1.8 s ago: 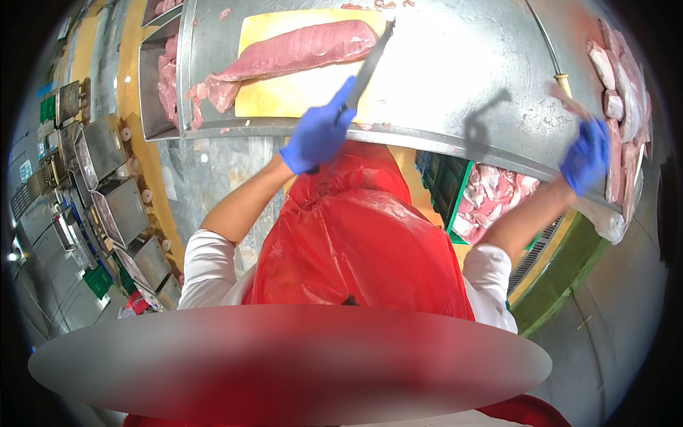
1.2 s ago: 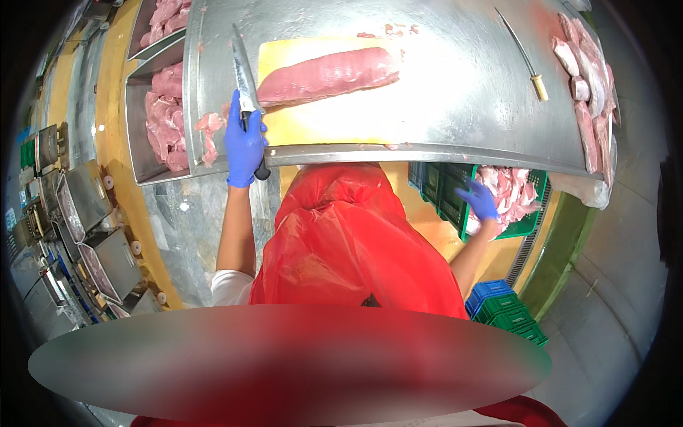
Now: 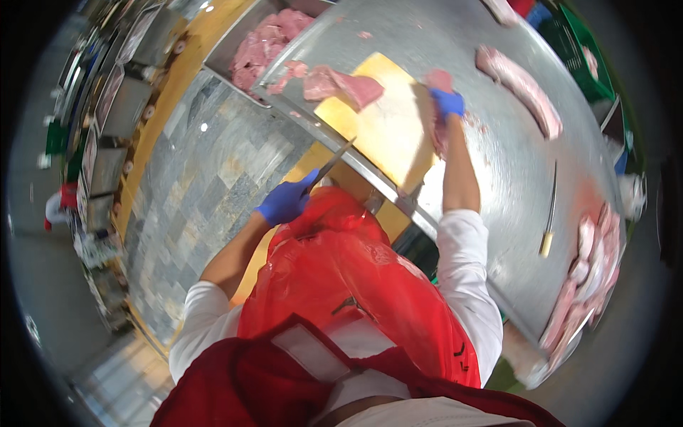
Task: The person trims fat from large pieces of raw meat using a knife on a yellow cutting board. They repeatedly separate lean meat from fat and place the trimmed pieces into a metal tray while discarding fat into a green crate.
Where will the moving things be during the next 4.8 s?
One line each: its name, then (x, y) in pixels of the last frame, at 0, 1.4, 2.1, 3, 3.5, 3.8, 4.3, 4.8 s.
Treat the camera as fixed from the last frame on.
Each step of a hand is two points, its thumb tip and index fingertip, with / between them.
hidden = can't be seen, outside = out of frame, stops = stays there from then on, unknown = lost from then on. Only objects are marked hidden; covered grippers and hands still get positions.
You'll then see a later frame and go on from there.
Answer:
black-handled knife: (326, 169) (235, 191) (249, 155) (462, 154) (404, 126) (286, 74) (389, 127) (402, 89)
honing steel with cream handle: (552, 213) (552, 213) (552, 213) (509, 179) (441, 141) (420, 137) (421, 134) (484, 163)
lean pink pork loin: (440, 109) (259, 67) hidden hidden hidden hidden hidden hidden
cut piece of lean pork: (344, 88) (265, 82) hidden hidden hidden hidden hidden hidden
left hand: (307, 200)/(314, 169) (247, 216)/(232, 201) (252, 179)/(241, 162) (439, 163)/(430, 158) (372, 137)/(364, 141) (310, 80)/(313, 81) (384, 124)/(380, 124) (414, 99)/(406, 104)
right hand: (432, 86)/(436, 91) (258, 57)/(252, 58) (434, 172)/(434, 167) (496, 192)/(496, 192) (428, 210)/(429, 201) (395, 200)/(396, 186) (403, 198)/(403, 192) (465, 220)/(464, 219)

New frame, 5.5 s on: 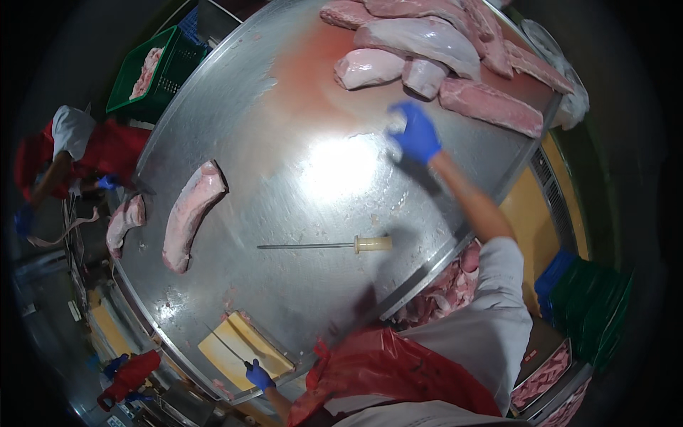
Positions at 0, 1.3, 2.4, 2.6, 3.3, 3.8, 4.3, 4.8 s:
black-handled knife: (232, 350) (242, 375) (264, 297) (199, 354) (236, 393) stops
pork loin with whitish membrane: (418, 41) (388, 198) (334, 301) (286, 332) (238, 355) stops
left hand: (252, 360)/(251, 361) (266, 371)/(273, 379) (319, 350)/(306, 317) (273, 381)/(258, 352) (248, 399)/(252, 400) (238, 400)/(234, 391) (240, 406)/(237, 396) (244, 404)/(234, 395)
right hand: (388, 133)/(392, 107) (388, 209)/(407, 190) (351, 275)/(342, 255) (299, 315)/(287, 285) (254, 368)/(225, 356) (253, 396)/(247, 387) (241, 380)/(235, 374) (244, 365)/(226, 351)

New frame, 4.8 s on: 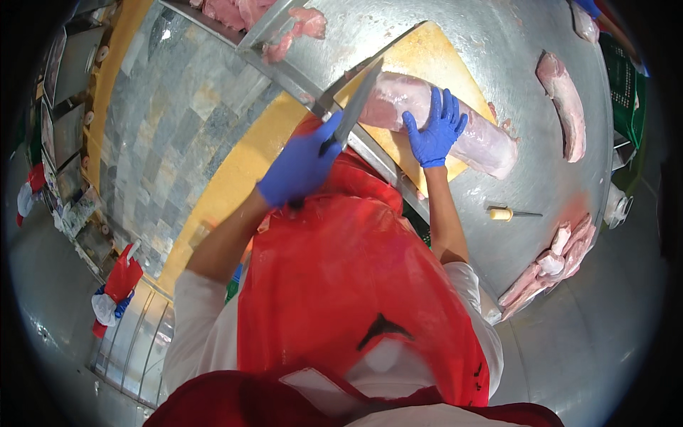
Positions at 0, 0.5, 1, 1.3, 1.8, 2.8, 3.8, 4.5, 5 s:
black-handled knife: (353, 107) (344, 113) (349, 110) (362, 110) (271, 144) (363, 107) (330, 130) (381, 107) (384, 136)
left hand: (339, 135)/(344, 100) (332, 141)/(332, 113) (336, 134)/(338, 108) (347, 136)/(354, 108) (268, 185)/(260, 149) (345, 139)/(353, 107) (303, 181)/(308, 151) (368, 136)/(372, 101) (370, 162)/(379, 128)
right hand: (404, 114)/(434, 89) (376, 108)/(394, 77) (374, 107)/(389, 81) (383, 103)/(400, 80) (372, 83)/(373, 60) (400, 86)/(403, 95) (408, 87)/(406, 81) (447, 57)/(438, 67) (460, 51)/(452, 61)

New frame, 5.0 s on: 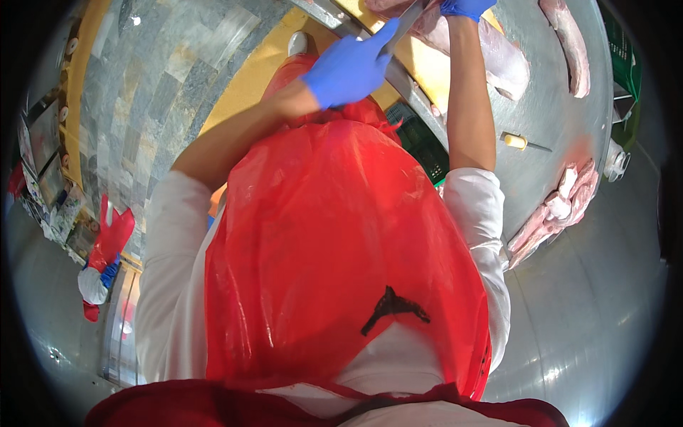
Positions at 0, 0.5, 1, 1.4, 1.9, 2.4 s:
black-handled knife: (401, 28) (413, 32) (430, 47) (443, 49) (461, 68) (479, 89)
left hand: (386, 57)/(394, 20) (408, 54)/(418, 18) (420, 66)/(427, 36) (439, 65)/(446, 36) (451, 90)/(453, 61) (468, 111)/(475, 76)
right hand: outside outside outside (573, 18)/(563, 25) (617, 81)/(607, 80) unknown

